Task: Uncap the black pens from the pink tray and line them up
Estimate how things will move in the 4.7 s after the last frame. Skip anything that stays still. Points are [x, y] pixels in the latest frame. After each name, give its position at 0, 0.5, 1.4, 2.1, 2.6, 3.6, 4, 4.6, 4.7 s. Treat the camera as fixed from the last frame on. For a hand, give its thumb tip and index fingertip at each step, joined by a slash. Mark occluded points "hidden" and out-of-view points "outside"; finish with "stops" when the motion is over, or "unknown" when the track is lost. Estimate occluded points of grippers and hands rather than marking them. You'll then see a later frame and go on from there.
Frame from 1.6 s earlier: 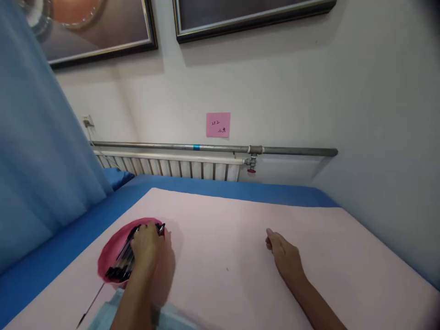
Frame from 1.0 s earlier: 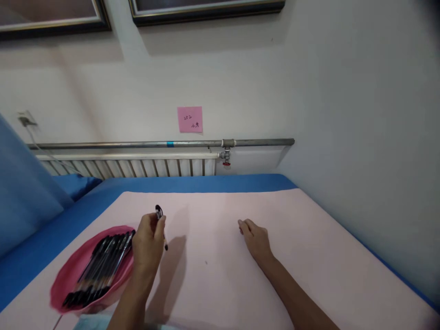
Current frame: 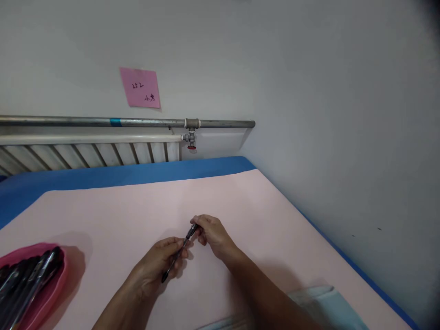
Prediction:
black pen with clear barrel: [177, 255] [175, 244] [172, 243] [171, 246] [171, 248] [172, 257] [172, 263] [175, 271] [177, 265]
black and clear pen cap: [192, 231] [201, 221] [194, 267] [193, 265] [194, 268] [194, 273] [190, 278] [189, 269] hidden
left hand: [186, 238]/[191, 243] [175, 232]/[175, 231] [156, 220]/[162, 217] [155, 221]/[156, 220] [156, 222]/[159, 220] [160, 224]/[163, 223] [164, 226]/[167, 226] [152, 222]/[154, 221] [151, 223]/[152, 223]
right hand: [195, 218]/[191, 224] [201, 222]/[199, 223] [180, 253]/[176, 265] [180, 247]/[177, 259] [177, 257]/[179, 257] [176, 260]/[168, 270] [172, 266]/[166, 274] [175, 281]/[181, 282] [178, 274]/[183, 275]

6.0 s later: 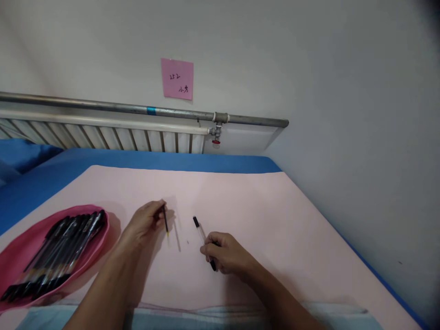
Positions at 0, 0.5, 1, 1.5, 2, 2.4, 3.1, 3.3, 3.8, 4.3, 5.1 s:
black pen with clear barrel: [204, 241] [201, 240] [197, 242] [193, 245] [128, 251] [124, 263] [116, 258] [118, 257] [120, 256] [121, 256] [117, 264]
black and clear pen cap: hidden hidden hidden hidden hidden hidden hidden hidden [135, 256] [150, 246] [133, 253]
thin black ink refill: [166, 222] [200, 246] [196, 245] [199, 245] [196, 249] [195, 253] [121, 275] [117, 273] [116, 265] [115, 266] [115, 269]
left hand: [166, 201]/[164, 206] [199, 217]/[196, 222] [204, 226]/[199, 235] [203, 228]/[198, 236] [147, 236]/[138, 247] [131, 251]/[124, 259] [110, 267]/[108, 275] [107, 266]/[111, 269] [111, 264]/[117, 262] [118, 268]/[131, 259] [95, 286]/[103, 276]
right hand: [204, 248]/[208, 251] [198, 244]/[200, 244] [200, 246]/[197, 246] [198, 244]/[200, 244] [196, 251]/[198, 255] [195, 253]/[197, 258] [122, 263]/[124, 256] [124, 261]/[122, 256] [123, 264]/[119, 259] [139, 252]/[135, 252] [143, 261]/[133, 248]

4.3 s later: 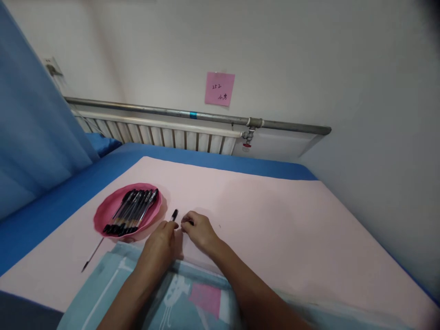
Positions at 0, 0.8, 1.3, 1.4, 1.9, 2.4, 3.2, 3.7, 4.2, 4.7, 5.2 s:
black and clear pen cap: [190, 223] [178, 225] stops
black pen with clear barrel: hidden hidden hidden hidden hidden hidden [213, 209] [213, 213] [205, 205] [200, 213] [200, 216]
black and clear pen cap: hidden hidden hidden hidden hidden hidden [222, 199] [248, 193] [218, 210] [218, 215] [217, 216]
left hand: [172, 229]/[179, 227] [158, 237]/[160, 234] [160, 238]/[162, 236] [160, 238]/[162, 237] [141, 228]/[144, 223] [118, 206]/[121, 208] [219, 208]/[216, 210] [218, 210]/[216, 212] [210, 200]/[208, 199] [190, 190]/[194, 187] [190, 191]/[189, 192]
right hand: [184, 224]/[180, 223] [187, 230]/[180, 219] [182, 226]/[177, 222] [181, 227]/[176, 223] [185, 226]/[179, 223] [187, 225]/[181, 222] [226, 193]/[216, 196] [240, 191]/[241, 191] [206, 207]/[205, 209] [203, 216]/[197, 220] [202, 219]/[201, 224]

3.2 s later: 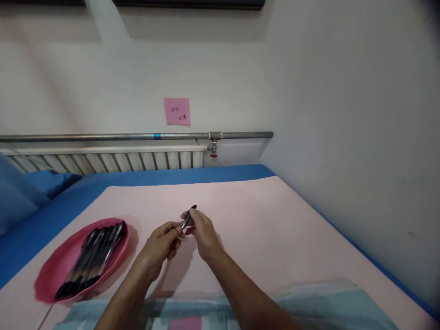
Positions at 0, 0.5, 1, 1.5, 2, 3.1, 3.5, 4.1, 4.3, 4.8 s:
black pen with clear barrel: [181, 228] [183, 231] [174, 226] [168, 236] [169, 240] [169, 241] [169, 240] [169, 238] [169, 238] [169, 248]
black and clear pen cap: [190, 215] [215, 203] [188, 228] [188, 233] [186, 235] [187, 234] [187, 233] [188, 232] [188, 232] [187, 239]
left hand: [186, 226]/[184, 229] [187, 228]/[188, 231] [177, 220]/[176, 219] [157, 215]/[161, 210] [157, 216]/[156, 217] [155, 216]/[153, 218] [156, 217]/[157, 216] [153, 218]/[153, 217] [152, 215]/[156, 216] [140, 219]/[139, 216]
right hand: [192, 208]/[184, 214] [207, 203]/[209, 202] [176, 229]/[175, 231] [171, 239]/[166, 245] [170, 244]/[170, 248] [171, 242]/[169, 248] [172, 242]/[168, 248] [171, 241]/[172, 246] [172, 241]/[171, 246] [173, 252]/[174, 255]

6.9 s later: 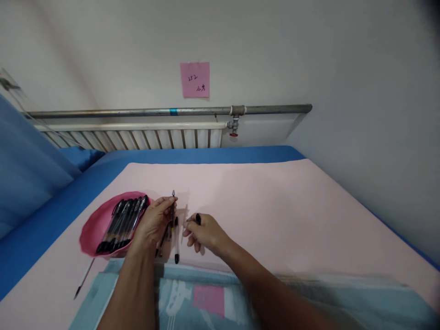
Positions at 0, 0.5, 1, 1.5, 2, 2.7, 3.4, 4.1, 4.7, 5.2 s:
black and clear pen cap: [198, 220] [196, 223] [193, 229] [191, 230] [184, 235] [184, 228] [187, 226] [186, 224] [180, 225] [180, 225]
thin black ink refill: [173, 214] [183, 217] [181, 226] [178, 235] [179, 230] [176, 234] stops
left hand: [176, 198]/[176, 198] [182, 196]/[185, 196] [161, 193]/[160, 193] [177, 249]/[174, 253] [174, 246]/[172, 252] [163, 240]/[162, 249] [169, 243]/[176, 240] [156, 241]/[158, 236] [155, 244]/[158, 239] [148, 243]/[149, 237]
right hand: [185, 227]/[186, 231] [184, 228]/[186, 235] [184, 239]/[187, 245] [186, 237]/[186, 241] [178, 241]/[175, 242] [187, 227]/[190, 224] [188, 230]/[187, 227] [186, 227]/[187, 226] [183, 222]/[182, 224] [185, 226]/[182, 228]

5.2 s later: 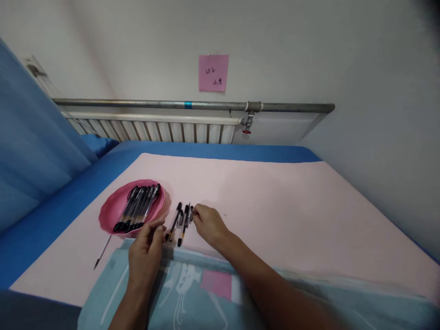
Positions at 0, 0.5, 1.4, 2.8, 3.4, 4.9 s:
black pen with clear barrel: hidden hidden [167, 194] [215, 198] [217, 207] [211, 209]
black and clear pen cap: hidden hidden [171, 178] [226, 202] [230, 206] [223, 210]
left hand: [162, 226]/[162, 222] [126, 211]/[126, 211] [169, 200]/[168, 204] [213, 185]/[217, 187] [200, 183]/[202, 182] [197, 182]/[199, 185]
right hand: [196, 216]/[192, 217] [200, 221]/[196, 223] [198, 210]/[193, 213] [215, 202]/[216, 206] [222, 208]/[219, 215] [214, 213]/[214, 217]

